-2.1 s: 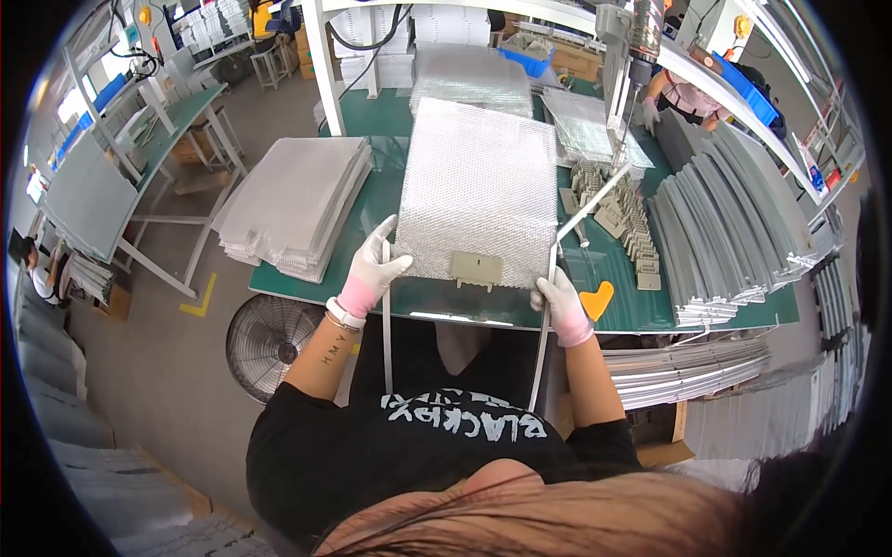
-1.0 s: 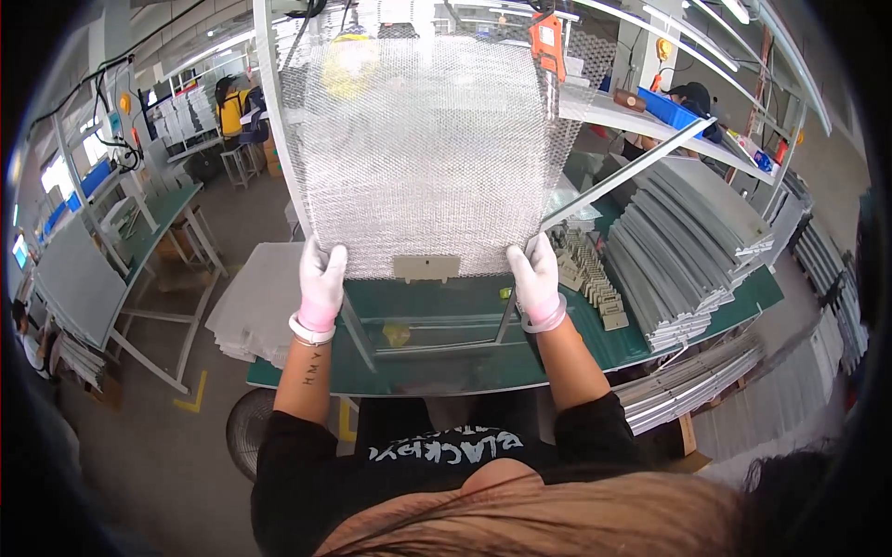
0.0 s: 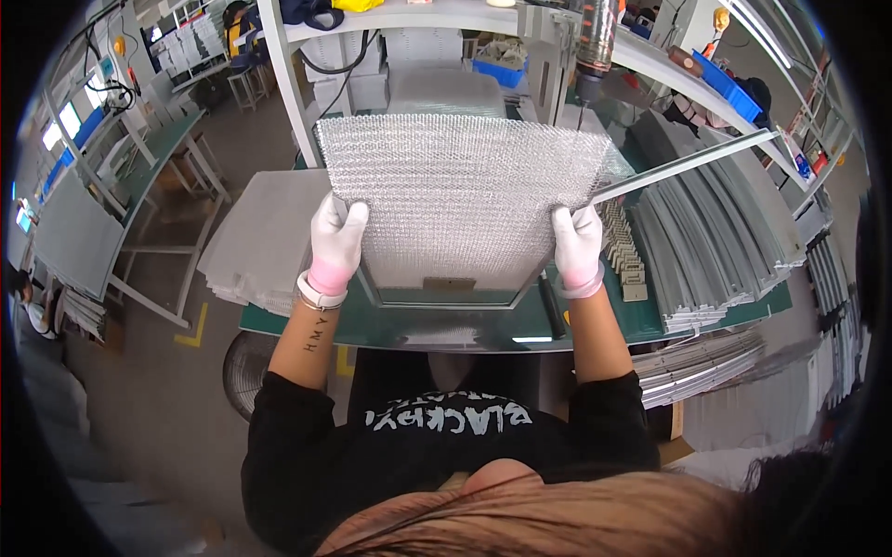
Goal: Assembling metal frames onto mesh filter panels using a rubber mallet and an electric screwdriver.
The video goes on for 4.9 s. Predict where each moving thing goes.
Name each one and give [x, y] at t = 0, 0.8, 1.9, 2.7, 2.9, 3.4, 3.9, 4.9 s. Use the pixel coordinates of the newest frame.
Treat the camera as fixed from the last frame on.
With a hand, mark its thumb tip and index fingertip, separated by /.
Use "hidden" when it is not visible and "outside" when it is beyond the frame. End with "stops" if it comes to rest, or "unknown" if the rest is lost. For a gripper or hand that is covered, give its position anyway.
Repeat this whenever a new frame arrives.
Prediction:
silver mesh filter panel with latch: [457, 212] [452, 249] [450, 355] [454, 315] [458, 256] [465, 358] [465, 385] [466, 377]
aluminium filter frame: [454, 240] [452, 254] [450, 355] [454, 315] [458, 258] [465, 358] [465, 385] [466, 377]
left hand: [365, 212]/[362, 184] [371, 254]/[373, 235] [382, 347]/[410, 320] [381, 344]/[396, 320] [360, 250]/[369, 234] [388, 360]/[403, 364] [382, 327]/[396, 318] [489, 317]/[502, 309]
right hand: [548, 213]/[544, 199] [532, 244]/[531, 226] [538, 394]/[542, 381] [576, 294]/[570, 307] [574, 232]/[570, 228] [576, 372]/[574, 369] [574, 404]/[564, 394] [597, 376]/[573, 362]

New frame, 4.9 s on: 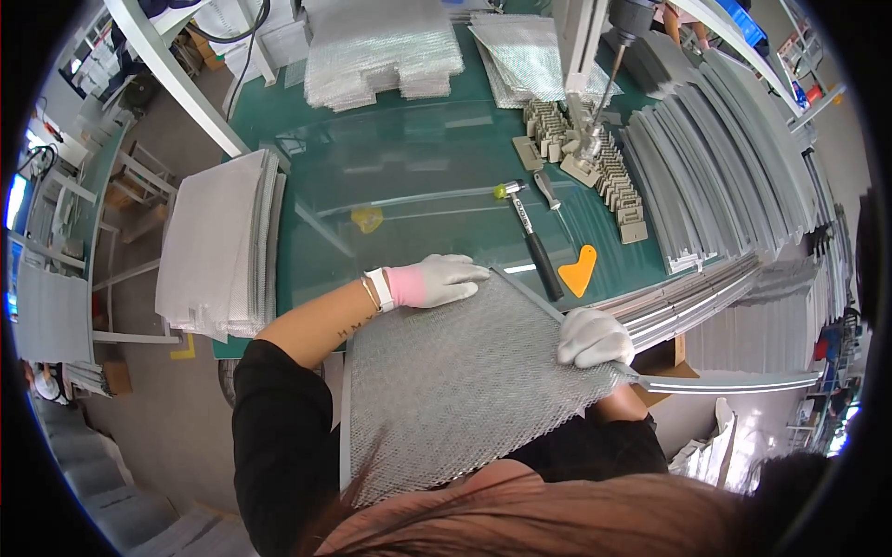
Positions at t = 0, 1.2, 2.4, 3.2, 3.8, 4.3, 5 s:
silver mesh filter panel with latch: [457, 376] [448, 375] [413, 266] [406, 238] [400, 242] [398, 273] [372, 283]
aluminium filter frame: [457, 376] [448, 375] [414, 269] [407, 244] [400, 242] [397, 265] [370, 277]
left hand: [474, 289]/[487, 272] [373, 407]/[396, 383] [305, 294]/[293, 273] [287, 235]/[277, 219] [290, 239]/[281, 218] [299, 255]/[297, 240] [296, 242]/[216, 231]
right hand: [606, 386]/[578, 363] [575, 386]/[559, 365] [532, 235]/[551, 206] [547, 191]/[601, 135] [528, 177]/[559, 99] [531, 227]/[503, 212] [433, 234]/[356, 224]

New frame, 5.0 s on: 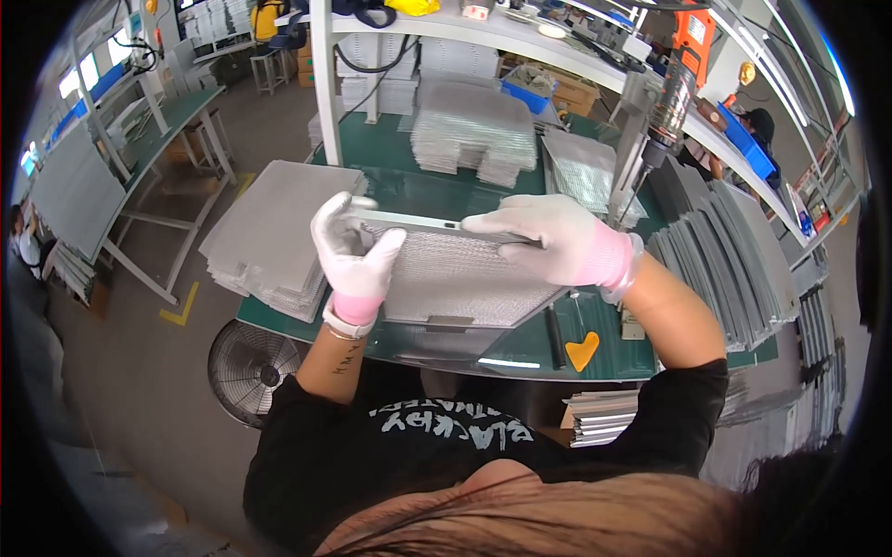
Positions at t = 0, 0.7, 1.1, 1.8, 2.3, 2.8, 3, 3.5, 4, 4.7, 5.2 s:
silver mesh filter panel with latch: [457, 276] [456, 266] [457, 272] [478, 233] [436, 238] [441, 236] [442, 235] [436, 242] [441, 233] stops
aluminium filter frame: [457, 272] [456, 263] [456, 268] [479, 229] [436, 235] [442, 235] [442, 234] [436, 241] [441, 232] stops
rubber mallet with black handle: [553, 331] [553, 331] [553, 331] [553, 331] [630, 332] [665, 267] [620, 283] [543, 334] stops
orange electric screwdriver with screw feeder: [666, 104] [666, 104] [666, 104] [666, 104] [666, 104] [666, 104] [666, 104] [666, 104] [643, 137] [620, 134] [630, 142]
left hand: [403, 233]/[346, 196] [386, 217]/[369, 195] [385, 226]/[366, 201] [447, 184]/[466, 172] [555, 291]/[571, 248] [557, 261]/[561, 232] [559, 258]/[565, 227] [564, 269]/[543, 269] [561, 258]/[544, 260] [565, 263]/[562, 255] [558, 268]/[563, 242]
right hand: [510, 254]/[471, 226] [509, 242]/[467, 207] [506, 241]/[467, 216] [556, 337]/[561, 312] [639, 384]/[633, 340] [662, 315]/[674, 272] [633, 332]/[647, 283] [621, 265]/[646, 239] [665, 81]/[669, 80] [637, 131]/[591, 108] [642, 151]/[597, 90]

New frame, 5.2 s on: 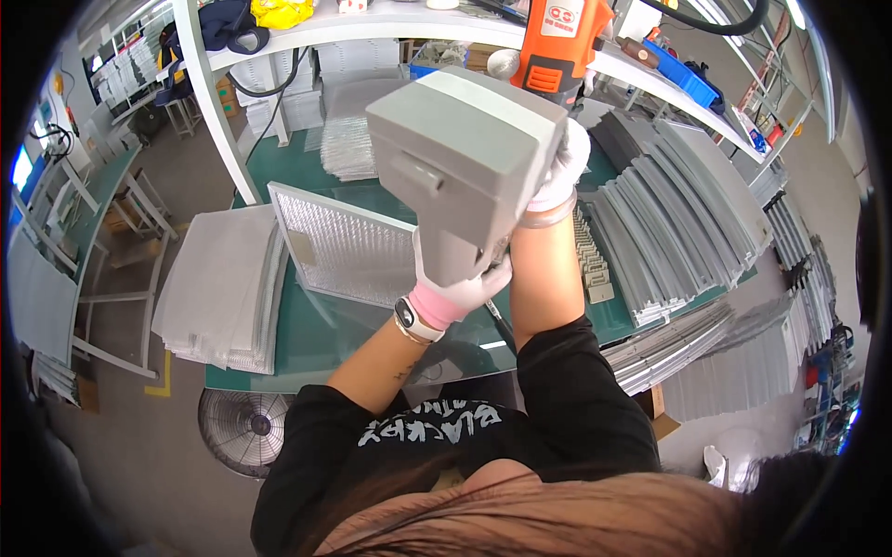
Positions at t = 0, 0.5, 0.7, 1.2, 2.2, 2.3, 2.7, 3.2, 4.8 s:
silver mesh filter panel with latch: [362, 255] [386, 323] [403, 361] [461, 395] [454, 410] [457, 412] [456, 412] [447, 397] [448, 407]
aluminium filter frame: [362, 253] [386, 323] [403, 361] [461, 392] [453, 403] [456, 405] [455, 405] [444, 392] [445, 403]
orange electric screwdriver with screw feeder: [544, 111] [577, 114] [581, 141] [598, 215] [564, 251] [563, 255] [551, 253] [622, 146] [528, 223]
left hand: [499, 260]/[497, 231] [435, 400]/[410, 401] [386, 460]/[383, 452] [445, 348]/[442, 327] [443, 400]/[446, 379] [446, 400]/[450, 379] [444, 398]/[450, 375] [432, 376]/[422, 352] [443, 391]/[432, 380]
right hand: [560, 120]/[492, 59] [600, 47]/[568, 45] [597, 76]/[565, 66] [606, 181]/[588, 165] [580, 219]/[551, 196] [573, 238]/[541, 214] [558, 250]/[537, 204] [625, 85]/[672, 37] [538, 160]/[538, 145]

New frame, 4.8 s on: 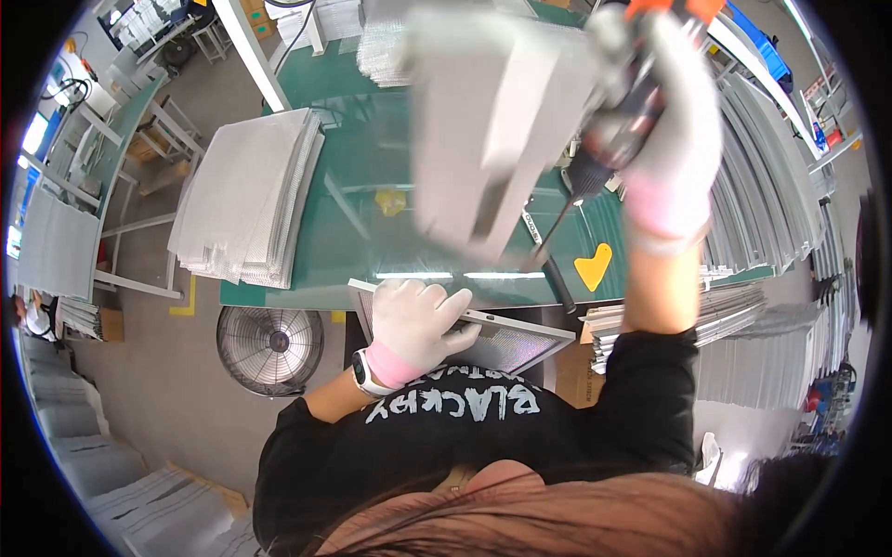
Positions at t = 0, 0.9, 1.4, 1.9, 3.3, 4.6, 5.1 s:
silver mesh filter panel with latch: [474, 340] [469, 343] [475, 348] [430, 272] [367, 254] [417, 141] [452, 255]
aluminium filter frame: [471, 334] [473, 334] [479, 340] [430, 272] [367, 254] [417, 141] [452, 255]
rubber mallet with black handle: [544, 258] [544, 258] [544, 258] [544, 258] hidden [629, 228] [553, 222]
orange electric screwdriver with screw feeder: [613, 118] [566, 184] [581, 189] [670, 8] outside stops
left hand: [471, 320]/[460, 307] [476, 334]/[485, 309] [476, 340]/[485, 310] [429, 194]/[414, 184] [294, 221]/[305, 192] [533, 197]/[518, 172] [418, 303]/[426, 277]
right hand: [623, 54]/[621, 39] [554, 181]/[548, 120] [559, 210]/[546, 150] outside [488, 196]/[497, 170] [634, 263]/[629, 205] [560, 224]/[579, 179]

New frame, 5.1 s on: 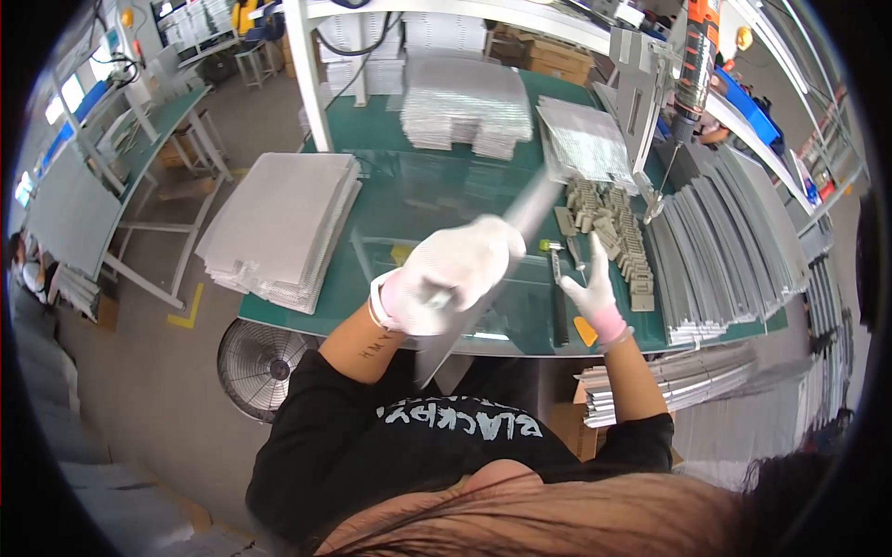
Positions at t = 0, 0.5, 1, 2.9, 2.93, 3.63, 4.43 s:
silver mesh filter panel with latch: [481, 285] [705, 293] [762, 226] hidden hidden hidden hidden
aluminium filter frame: [481, 285] [705, 293] [762, 226] hidden hidden hidden hidden
notched grey mesh sheet: hidden [278, 214] [277, 210] [444, 260] stops
notched shiny mesh sheet: hidden [468, 97] [468, 97] [456, 212] [456, 213] [444, 268] [444, 266]
left hand: [452, 319]/[456, 304] [283, 268]/[254, 237] [258, 244]/[241, 228] [357, 214]/[358, 183] [360, 237]/[358, 204] [394, 302]/[369, 266] [393, 305]/[370, 269]
right hand: [562, 283]/[581, 244] [774, 354]/[788, 336] [807, 281]/[805, 282] [520, 260]/[510, 241] [536, 261]/[520, 240] [488, 311]/[521, 273] [485, 311]/[506, 281]

